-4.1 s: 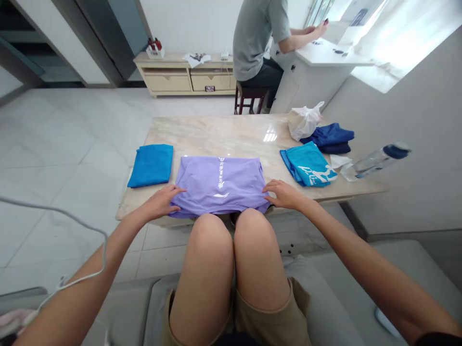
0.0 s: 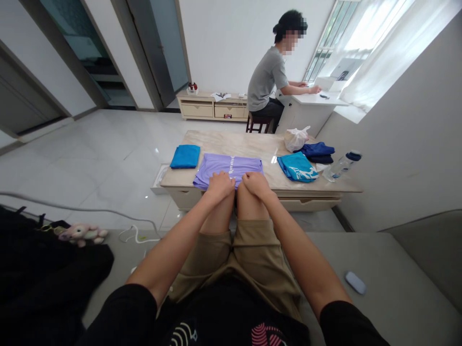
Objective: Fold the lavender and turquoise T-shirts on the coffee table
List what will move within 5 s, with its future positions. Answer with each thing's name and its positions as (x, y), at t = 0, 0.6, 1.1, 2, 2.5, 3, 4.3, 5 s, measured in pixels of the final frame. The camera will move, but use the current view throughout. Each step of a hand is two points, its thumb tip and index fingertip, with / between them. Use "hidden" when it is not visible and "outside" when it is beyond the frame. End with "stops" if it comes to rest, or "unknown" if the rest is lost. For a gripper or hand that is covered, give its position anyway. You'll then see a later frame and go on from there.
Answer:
left hand: (233, 179)/(229, 180) (223, 176)/(220, 177) (221, 176)/(220, 178) (222, 176)/(219, 177) (221, 176)/(219, 177) (212, 176)/(211, 181) (200, 178)/(198, 185) (223, 176)/(221, 179)
right hand: (245, 176)/(243, 181) (244, 178)/(248, 177) (244, 179)/(249, 177) (245, 180)/(251, 178) (246, 180)/(251, 179) (256, 178)/(260, 179) (286, 181)/(287, 189) (254, 160)/(257, 165)

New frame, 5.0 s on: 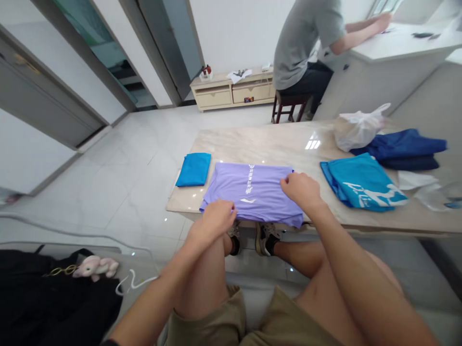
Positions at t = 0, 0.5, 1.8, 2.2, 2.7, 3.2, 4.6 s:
lavender T-shirt: (252, 192) (252, 192) (250, 191) (255, 194) (241, 196) (237, 195) (238, 192)
left hand: (236, 210)/(235, 212) (285, 209)/(280, 206) (296, 203)/(293, 203) (289, 201)/(288, 205) (237, 199)/(238, 201) unknown
right hand: (285, 181)/(289, 186) (319, 183)/(316, 190) (291, 186)/(294, 192) (293, 175)/(293, 177) (244, 169)/(249, 169) (227, 171)/(230, 172) (255, 179)/(257, 181)

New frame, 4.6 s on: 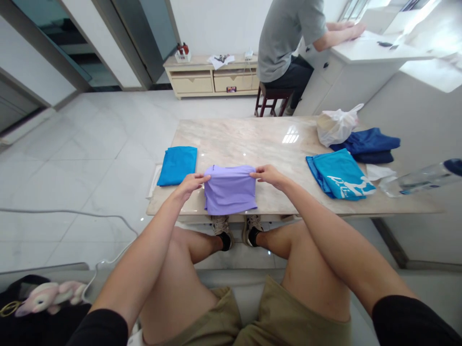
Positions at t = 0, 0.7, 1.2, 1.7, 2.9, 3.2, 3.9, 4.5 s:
lavender T-shirt: (230, 189) (234, 176) (239, 193) (228, 177) (228, 174) stops
left hand: (216, 176)/(210, 179) (209, 156)/(204, 165) (227, 203)/(224, 198) (208, 186)/(213, 181) (224, 193)/(221, 185) (222, 198)/(223, 190) (224, 195)/(223, 192) (230, 196)/(233, 184)
right hand: (247, 175)/(249, 176) (255, 149)/(260, 152) (254, 174)/(249, 171) (254, 182)/(250, 182) (245, 189)/(244, 190) (247, 192)/(239, 188) (246, 184)/(244, 186) (246, 188)/(242, 186)

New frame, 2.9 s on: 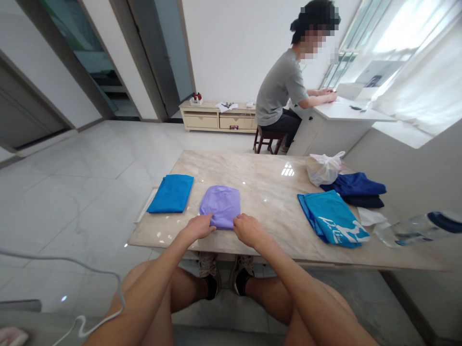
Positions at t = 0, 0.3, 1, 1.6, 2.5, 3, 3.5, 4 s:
left hand: (214, 227)/(212, 217) (212, 232)/(214, 223) (214, 229)/(214, 225) (220, 231)/(224, 218) (214, 223)/(224, 218) (215, 222)/(221, 220) (216, 217)/(215, 217) (213, 210)/(217, 207)
right hand: (235, 225)/(235, 226) (237, 228)/(230, 223) (238, 219)/(235, 220) (237, 223)/(233, 221) (233, 228)/(231, 220) (240, 216)/(235, 216) (240, 211)/(239, 211) (239, 211)/(240, 210)

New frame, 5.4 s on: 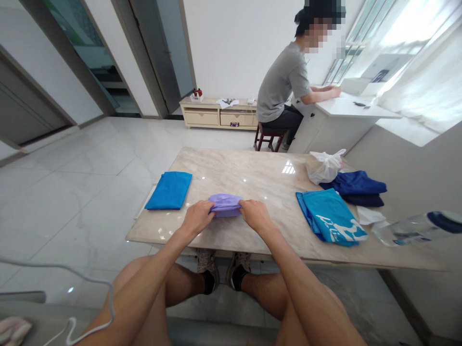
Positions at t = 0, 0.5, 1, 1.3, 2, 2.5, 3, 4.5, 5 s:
lavender T-shirt: (225, 206) (226, 206) (226, 205) (226, 205) (222, 209) (164, 231) (155, 160) (172, 189) (172, 189)
left hand: (214, 211)/(215, 210) (215, 211)/(215, 209) (216, 212)/(215, 210) (217, 214)/(217, 212) (206, 214)/(208, 214) (137, 204)/(145, 199) (131, 161)/(136, 160) (214, 304)/(214, 281) (200, 290)/(207, 274)
right hand: (240, 208)/(241, 208) (242, 207)/(242, 205) (242, 207)/(242, 206) (241, 207)/(242, 207) (236, 213)/(235, 211) (188, 210)/(191, 208) (168, 163)/(169, 162) outside (335, 217)/(338, 210)

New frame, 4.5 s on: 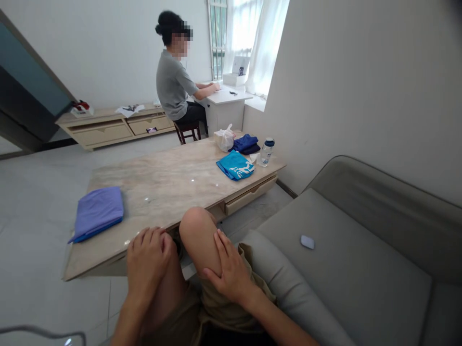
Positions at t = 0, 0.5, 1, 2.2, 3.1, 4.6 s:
turquoise T-shirt with white print: (236, 165) (236, 165) (233, 167) (172, 181) (165, 205) (171, 196)
left hand: (165, 237)/(164, 232) (158, 245)/(160, 236) (158, 239)/(161, 231) (148, 207)/(136, 194) (145, 180)/(146, 183) (129, 166)/(139, 178)
right hand: (208, 267)/(214, 233) (234, 165)/(236, 161) (231, 161)/(233, 162) (161, 163)/(161, 174) (165, 195)/(155, 182) (177, 182)/(171, 181)

